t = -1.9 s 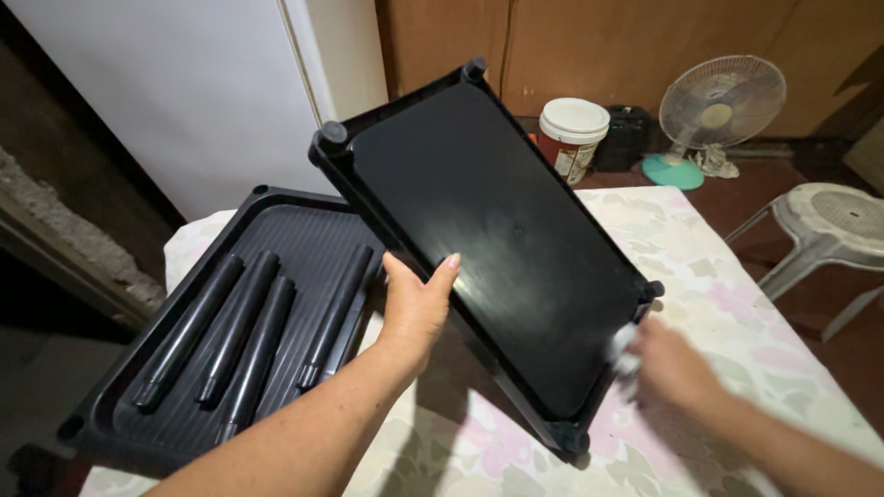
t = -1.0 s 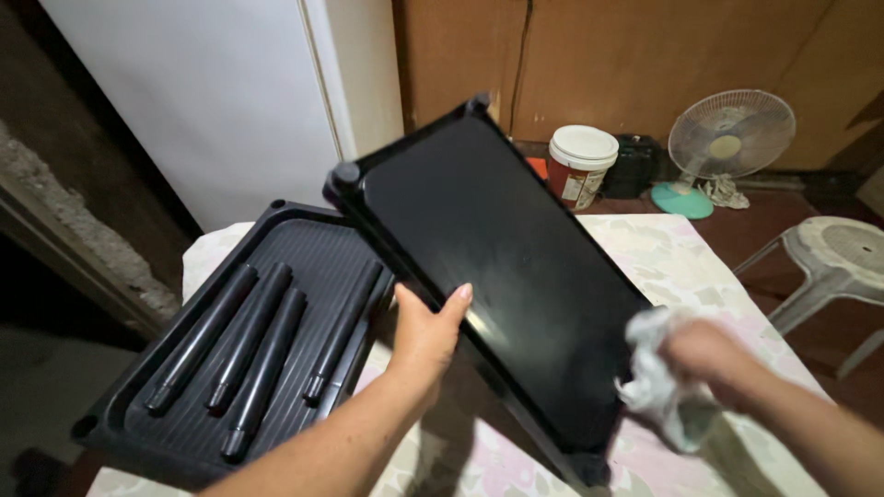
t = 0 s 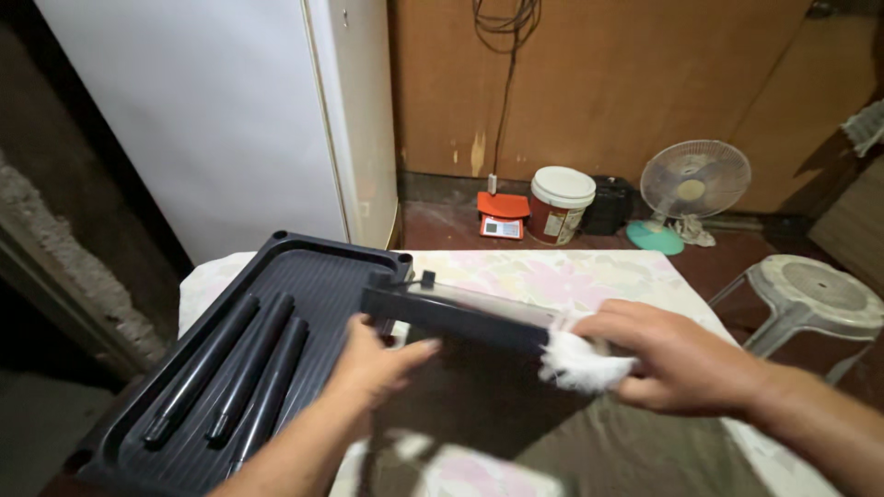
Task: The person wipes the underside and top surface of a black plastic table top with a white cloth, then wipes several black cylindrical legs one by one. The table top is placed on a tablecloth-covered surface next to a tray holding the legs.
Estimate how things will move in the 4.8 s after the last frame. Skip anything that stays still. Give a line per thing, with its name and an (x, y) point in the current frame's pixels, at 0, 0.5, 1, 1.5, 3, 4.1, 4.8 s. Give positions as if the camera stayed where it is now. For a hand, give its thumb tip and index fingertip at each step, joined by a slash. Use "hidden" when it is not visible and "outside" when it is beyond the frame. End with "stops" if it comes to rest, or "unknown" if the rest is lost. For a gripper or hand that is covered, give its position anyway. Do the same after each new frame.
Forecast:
black plastic table top: (511, 338) (599, 299) (549, 359) (538, 394) (552, 378) (548, 374) (552, 371)
white cloth: (583, 359) (742, 251) (661, 260) (600, 357) (678, 421) (490, 408) (522, 411)
left hand: (440, 347)/(406, 310) (500, 268)/(457, 247) (435, 247)/(419, 269) (435, 421)/(387, 365) (417, 412)/(413, 377) (448, 468)/(403, 365) (446, 469)/(405, 367)
right hand: (622, 378)/(570, 336) (745, 264)/(728, 236) (689, 215)/(671, 184) (631, 341)/(601, 314) (705, 444)/(703, 426) (503, 433)/(497, 396) (529, 427)/(528, 385)

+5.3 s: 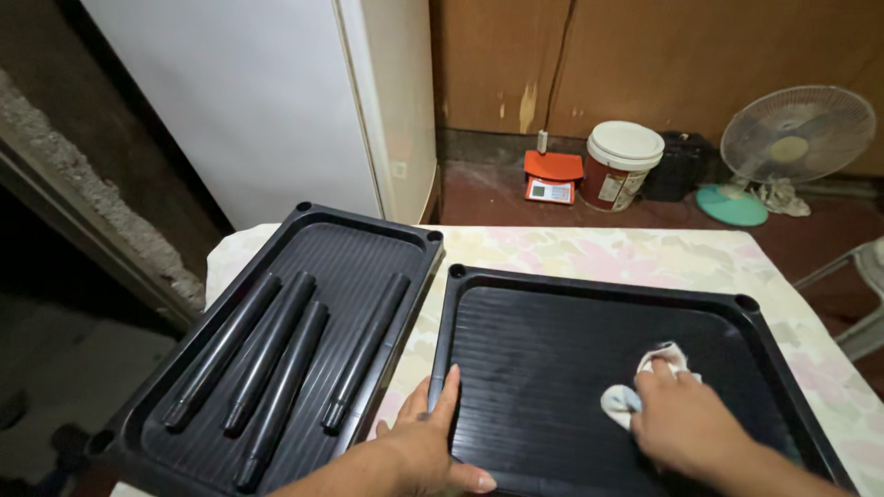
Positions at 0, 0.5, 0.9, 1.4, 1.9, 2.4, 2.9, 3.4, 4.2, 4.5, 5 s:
white cloth: (649, 384) (705, 345) (716, 471) (705, 401) (682, 347) (660, 338) (704, 356) (729, 462) (598, 431) (731, 480) (711, 471)
left hand: (491, 491)/(449, 367) (495, 489)/(452, 371) (498, 493)/(455, 373) (494, 489)/(455, 370) (487, 496)/(451, 374) outside/(451, 375) (493, 490)/(453, 370) (500, 477)/(458, 366) (481, 489)/(457, 354) (484, 484)/(462, 353) (489, 471)/(466, 345)
right hand: (641, 404)/(653, 381) (700, 365)/(713, 344) (738, 475)/(753, 462) (709, 394)/(724, 376) (678, 362)/(693, 332) (670, 347)/(686, 326) (718, 371)/(724, 351) (743, 474)/(749, 447) (619, 460)/(625, 434) (757, 487)/(760, 477) outside/(735, 470)

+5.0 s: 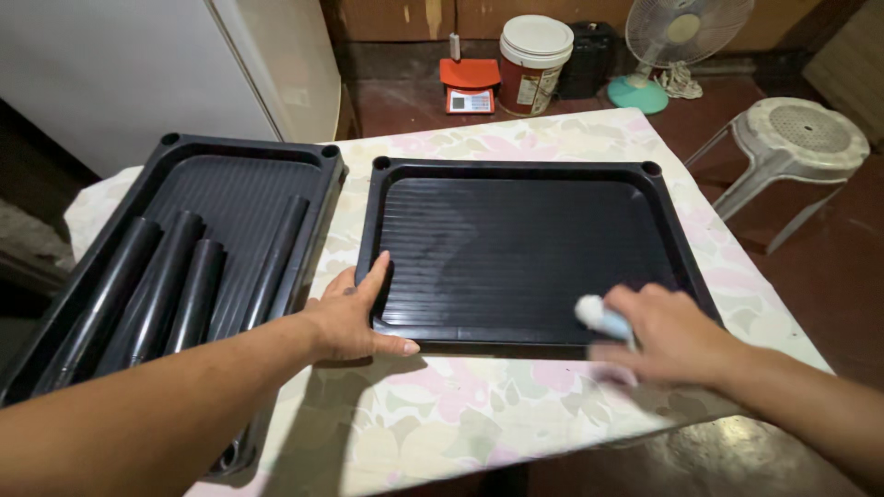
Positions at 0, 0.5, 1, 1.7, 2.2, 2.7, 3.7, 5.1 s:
black plastic table top: (528, 251) (514, 244) (520, 241) (518, 232) (508, 239) (510, 230) (502, 237) (505, 238)
white cloth: (605, 320) (613, 300) (421, 307) (493, 299) (406, 268) (399, 248) (467, 198) (444, 197)
left hand: (414, 358)/(381, 252) (419, 351)/(378, 252) (421, 350)/(375, 249) (422, 349)/(347, 245) stops
right hand: (613, 347)/(623, 315) (618, 324)/(613, 292) (442, 310)/(457, 297) (506, 296)/(514, 289) (410, 300)/(382, 288) (409, 267)/(397, 257) (463, 194)/(468, 194) (441, 198)/(439, 192)

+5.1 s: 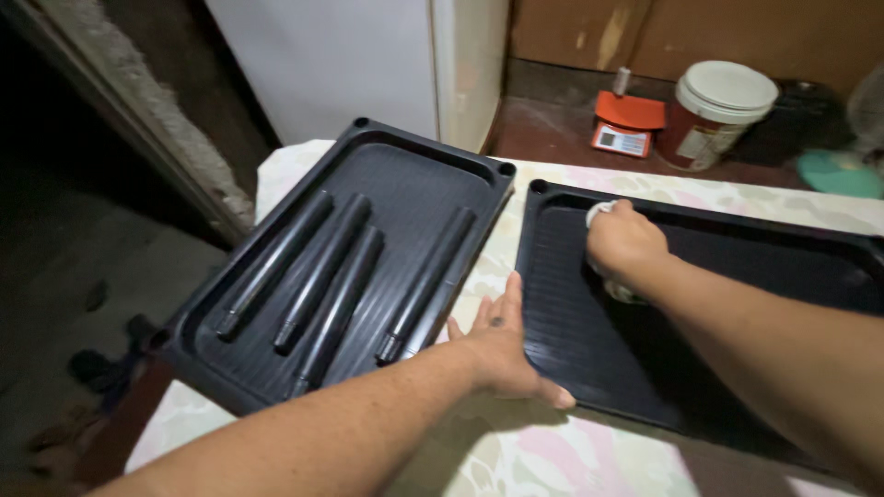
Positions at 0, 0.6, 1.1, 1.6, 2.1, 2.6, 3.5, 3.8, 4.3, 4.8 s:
white cloth: (605, 242) (548, 247) (549, 243) (690, 243) (858, 355) outside outside outside outside outside
right hand: (603, 242)/(599, 235) (546, 261)/(544, 246) (550, 259)/(546, 248) (703, 259)/(696, 253) (824, 316)/(829, 308) (862, 465)/(870, 462) outside/(878, 442) (864, 453)/(846, 436) outside outside

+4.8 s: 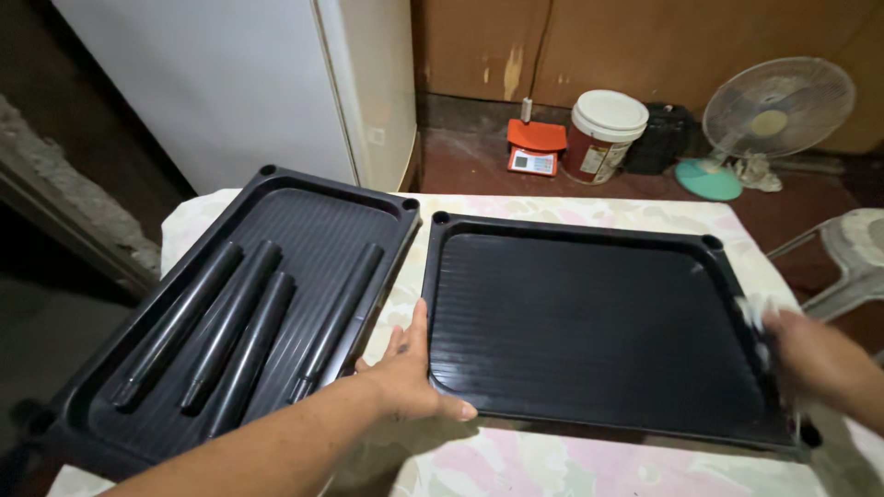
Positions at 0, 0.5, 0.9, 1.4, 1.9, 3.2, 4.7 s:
white cloth: (760, 324) (718, 331) (702, 278) (757, 386) (774, 397) (716, 257) (633, 254)
left hand: (468, 423)/(414, 305) (460, 425)/(406, 306) (462, 425)/(406, 305) (466, 421)/(408, 300) (557, 406)/(533, 388) (565, 420)/(531, 404) (561, 418)/(527, 402)
right hand: (769, 316)/(766, 335) (765, 372)/(723, 337) (713, 289)/(711, 291) (781, 407)/(749, 379) (778, 407)/(771, 394) (720, 240)/(718, 237) (628, 260)/(616, 224)

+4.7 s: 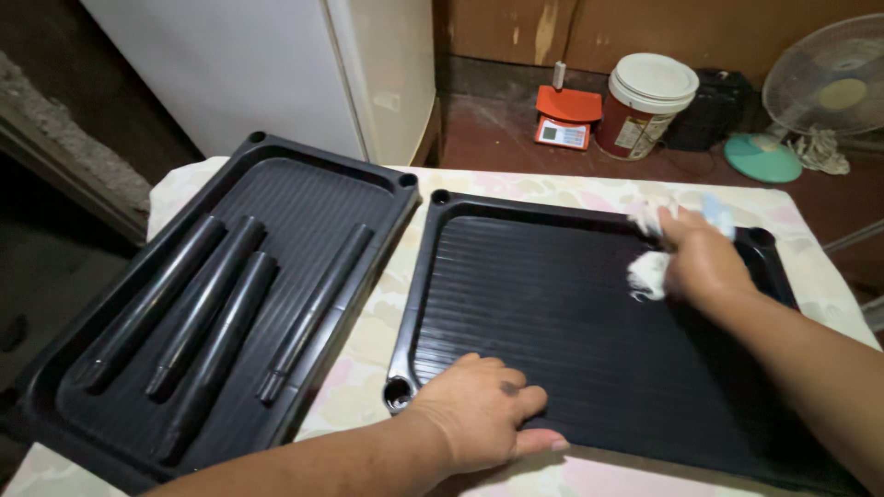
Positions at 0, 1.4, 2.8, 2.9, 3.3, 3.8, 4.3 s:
black plastic table top: (601, 331) (606, 327) (557, 332) (563, 335) (573, 342) (580, 331) (599, 341)
white cloth: (663, 248) (574, 262) (404, 312) (427, 253) (424, 251) (405, 349) (407, 393)
left hand: (558, 447)/(523, 419) (563, 447)/(525, 408) (430, 425)/(395, 362) (433, 423)/(404, 363) (439, 422)/(402, 355) (435, 429)/(406, 371) (425, 419)/(419, 354)
right hand: (656, 255)/(646, 213) (575, 293)/(560, 283) (423, 302)/(416, 297) (441, 251)/(445, 254) (441, 251)/(437, 242) (416, 328)/(408, 325) (428, 429)/(421, 415)

